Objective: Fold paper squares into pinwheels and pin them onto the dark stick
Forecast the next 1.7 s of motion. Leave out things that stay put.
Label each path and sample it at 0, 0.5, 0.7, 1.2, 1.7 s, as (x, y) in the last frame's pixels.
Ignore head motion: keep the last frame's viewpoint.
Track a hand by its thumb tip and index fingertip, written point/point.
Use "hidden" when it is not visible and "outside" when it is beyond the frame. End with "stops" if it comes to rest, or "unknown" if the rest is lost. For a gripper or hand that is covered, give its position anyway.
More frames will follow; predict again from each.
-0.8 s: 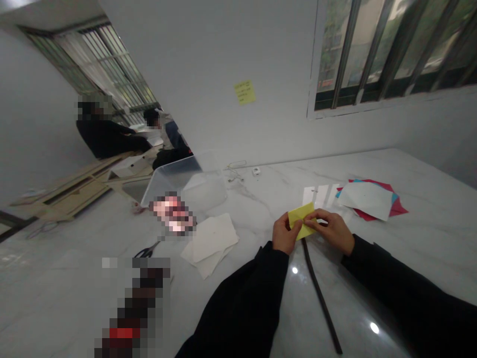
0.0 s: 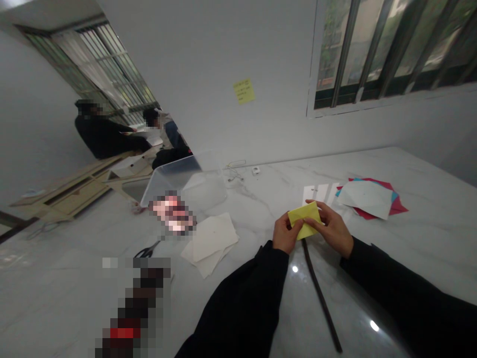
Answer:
yellow paper square: (304, 220) (304, 221) (305, 221) (306, 222) (323, 206)
right hand: (307, 219)/(307, 203) (307, 220)/(304, 212) (307, 220)/(304, 213) (307, 222)/(302, 218) (322, 209)/(320, 206)

